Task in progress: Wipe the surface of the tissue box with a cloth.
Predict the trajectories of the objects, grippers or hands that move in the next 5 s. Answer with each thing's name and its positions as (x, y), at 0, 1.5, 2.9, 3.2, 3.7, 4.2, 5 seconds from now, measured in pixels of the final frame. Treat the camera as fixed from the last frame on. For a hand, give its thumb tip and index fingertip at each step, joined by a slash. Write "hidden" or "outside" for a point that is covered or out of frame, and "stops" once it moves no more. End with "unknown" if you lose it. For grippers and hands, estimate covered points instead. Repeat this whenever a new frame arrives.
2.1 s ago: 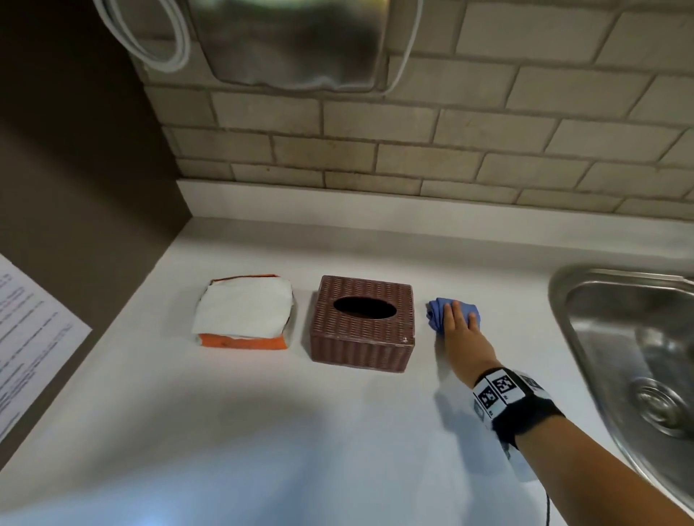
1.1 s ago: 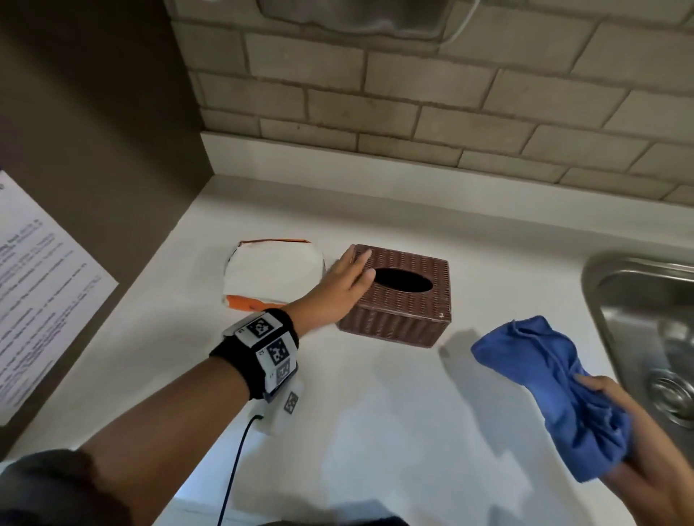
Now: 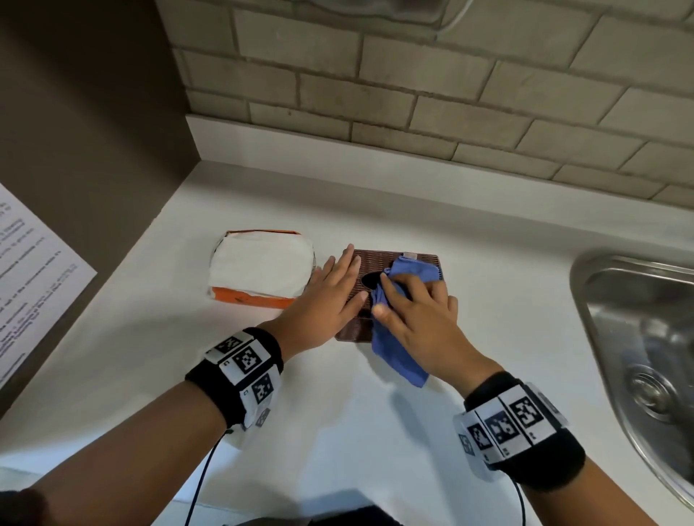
brown woven tissue box: (388, 295) (396, 295) (395, 297) (395, 298) (412, 299) (412, 300) (408, 290)
blue cloth: (403, 312) (396, 282) (406, 273) (407, 273) (391, 266) (379, 275) (411, 268)
left hand: (365, 294)/(359, 257) (360, 293)/(362, 259) (386, 333)/(350, 251) (380, 340)/(352, 255) (390, 336)/(366, 262) (398, 338)/(377, 269) (396, 331)/(363, 242)
right hand: (377, 308)/(382, 271) (381, 304)/(381, 269) (395, 292)/(390, 260) (398, 292)/(386, 262) (384, 284)/(376, 249) (376, 302)/(359, 265) (416, 294)/(400, 255)

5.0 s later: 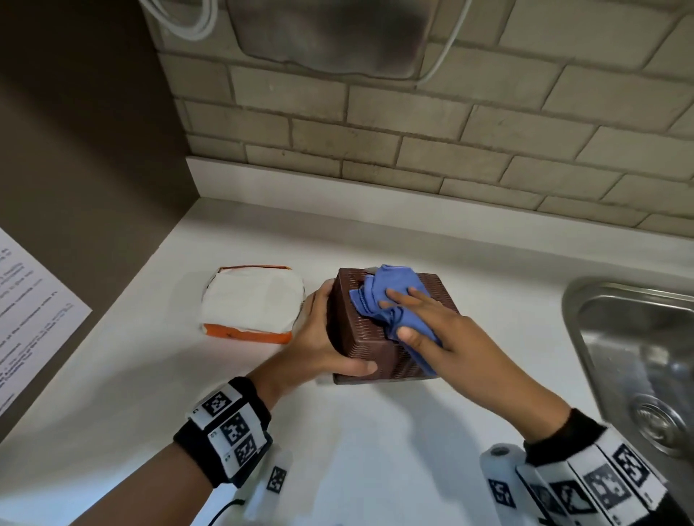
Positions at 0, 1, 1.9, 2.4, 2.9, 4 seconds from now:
brown woven tissue box: (393, 325) (393, 331) (397, 342) (393, 342) (377, 339) (399, 340)
blue cloth: (393, 305) (410, 295) (382, 302) (394, 289) (470, 347) (411, 325)
left hand: (381, 368)/(349, 278) (378, 374)/(358, 285) (375, 383)/(361, 291) (367, 382)/(356, 290) (344, 382)/(337, 293) (374, 388)/(356, 285)
right hand: (397, 331)/(382, 293) (404, 320)/(398, 285) (373, 350)/(364, 300) (389, 313)/(390, 273) (457, 348)/(453, 317) (406, 364)/(388, 321)

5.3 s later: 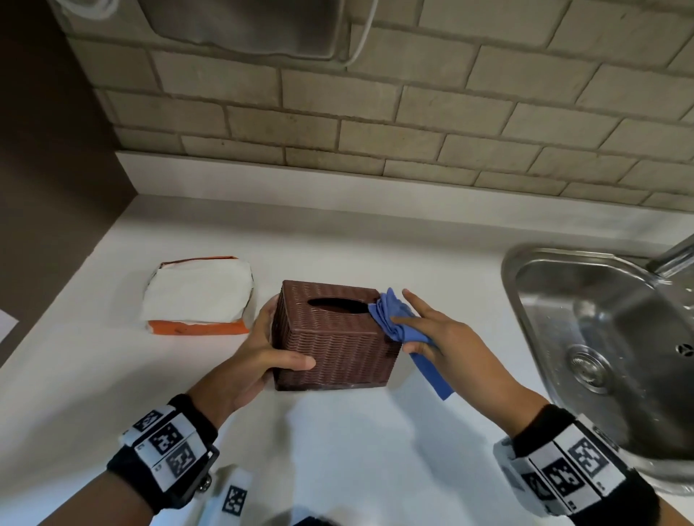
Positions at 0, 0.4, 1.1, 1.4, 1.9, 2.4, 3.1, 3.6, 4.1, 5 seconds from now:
brown woven tissue box: (336, 335) (334, 340) (338, 338) (334, 336) (339, 337) (331, 323) stops
blue cloth: (406, 334) (452, 335) (392, 332) (405, 343) (430, 313) (358, 298) (364, 292) (365, 300) (379, 297) (394, 310)
left hand: (315, 374)/(304, 299) (310, 378)/(299, 303) (320, 380)/(305, 298) (318, 379)/(301, 292) (321, 361)/(310, 309) (315, 328)/(319, 321) (313, 309)/(313, 329) (322, 313)/(325, 325) (322, 310)/(321, 326) (313, 315)/(317, 331)
right hand: (399, 345)/(386, 314) (451, 312)/(444, 288) (382, 348)/(376, 313) (392, 349)/(391, 307) (438, 285)/(420, 300) (347, 341)/(348, 289) (349, 329)/(349, 287) (344, 347)/(347, 294) (363, 317)/(368, 281) (388, 292)/(371, 283)

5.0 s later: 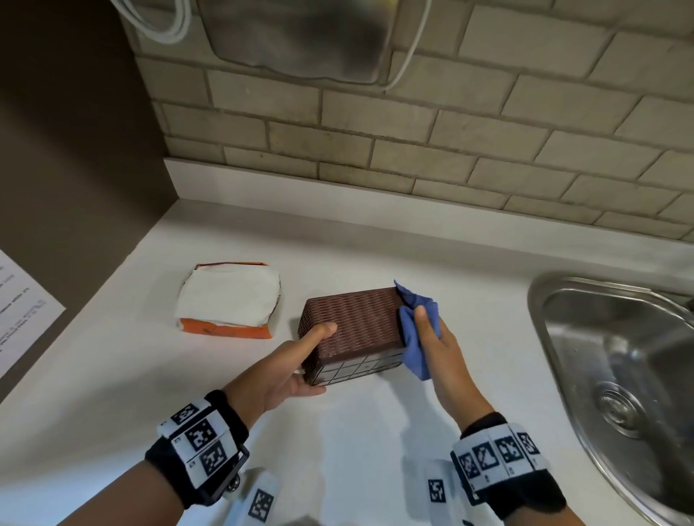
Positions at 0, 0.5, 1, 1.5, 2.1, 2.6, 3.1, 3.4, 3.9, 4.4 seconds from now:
brown woven tissue box: (355, 335) (373, 339) (377, 349) (373, 355) (368, 359) (371, 351) (368, 352) (368, 356) (365, 358) (364, 353)
blue cloth: (418, 329) (447, 355) (431, 356) (416, 340) (402, 337) (409, 340) (417, 345) (420, 355) (409, 349) (419, 351)
left hand: (337, 326)/(339, 342) (329, 326)/(344, 339) (378, 388)/(345, 285) (384, 389)/(353, 305) (378, 393)/(346, 313) (379, 394)/(357, 316) (370, 337)/(357, 299) (364, 343)/(355, 321) (365, 341)/(366, 324) (356, 341)/(361, 320)
right hand: (413, 309)/(396, 299) (436, 397)/(429, 279) (416, 395)/(420, 272) (401, 340)/(402, 295) (388, 328)/(396, 291) (390, 337)/(390, 298) (403, 347)/(413, 302) (408, 359)/(417, 305) (392, 367)/(393, 314) (409, 340)/(404, 307)

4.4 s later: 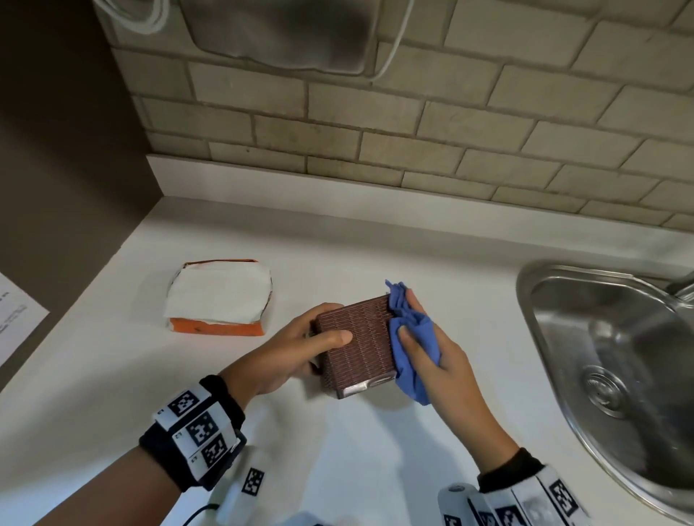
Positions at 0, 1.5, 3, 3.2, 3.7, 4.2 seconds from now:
brown woven tissue box: (358, 346) (320, 333) (366, 329) (348, 343) (347, 336) (345, 341)
blue cloth: (412, 342) (378, 329) (456, 348) (427, 344) (418, 326) (405, 328)
left hand: (349, 334)/(354, 314) (312, 307)/(320, 295) (347, 303)/(351, 302) (361, 328)/(364, 308) (347, 331)/(361, 296) (352, 320)/(361, 301)
right hand: (402, 331)/(396, 299) (373, 323)/(367, 276) (431, 322)/(399, 292) (389, 340)/(419, 258) (398, 301)/(413, 253) (387, 313)/(398, 252)

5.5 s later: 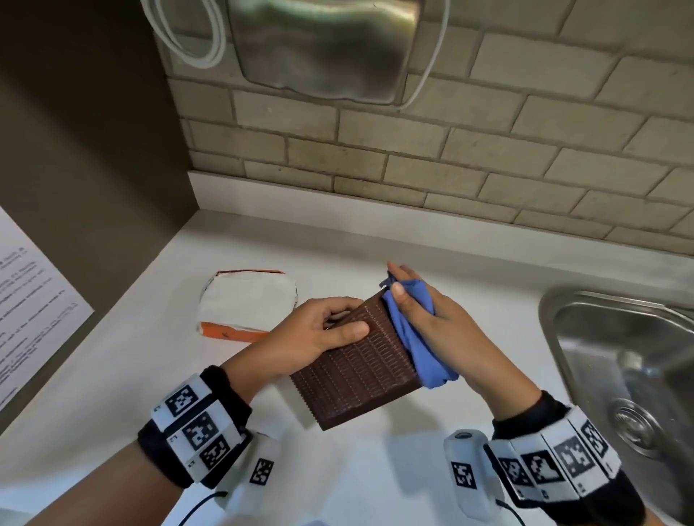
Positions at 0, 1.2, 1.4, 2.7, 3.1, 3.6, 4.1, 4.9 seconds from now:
brown woven tissue box: (357, 363) (373, 340) (392, 345) (372, 347) (378, 305) (373, 308) (380, 312) (357, 310)
blue cloth: (420, 333) (442, 327) (486, 333) (441, 320) (462, 327) (427, 314) (364, 305) (476, 342)
left hand: (370, 325)/(379, 316) (350, 335)/(376, 294) (347, 339)/(377, 297) (356, 316)/(370, 321) (303, 262)/(357, 274) (304, 282)/(353, 291) (308, 293)/(346, 284) (313, 316)/(337, 304)
right hand: (390, 285)/(384, 257) (418, 286)/(409, 248) (457, 262)/(422, 266) (418, 295)/(411, 252) (455, 270)/(445, 290) (395, 308)/(426, 262) (329, 323)/(335, 263) (471, 313)/(476, 294)

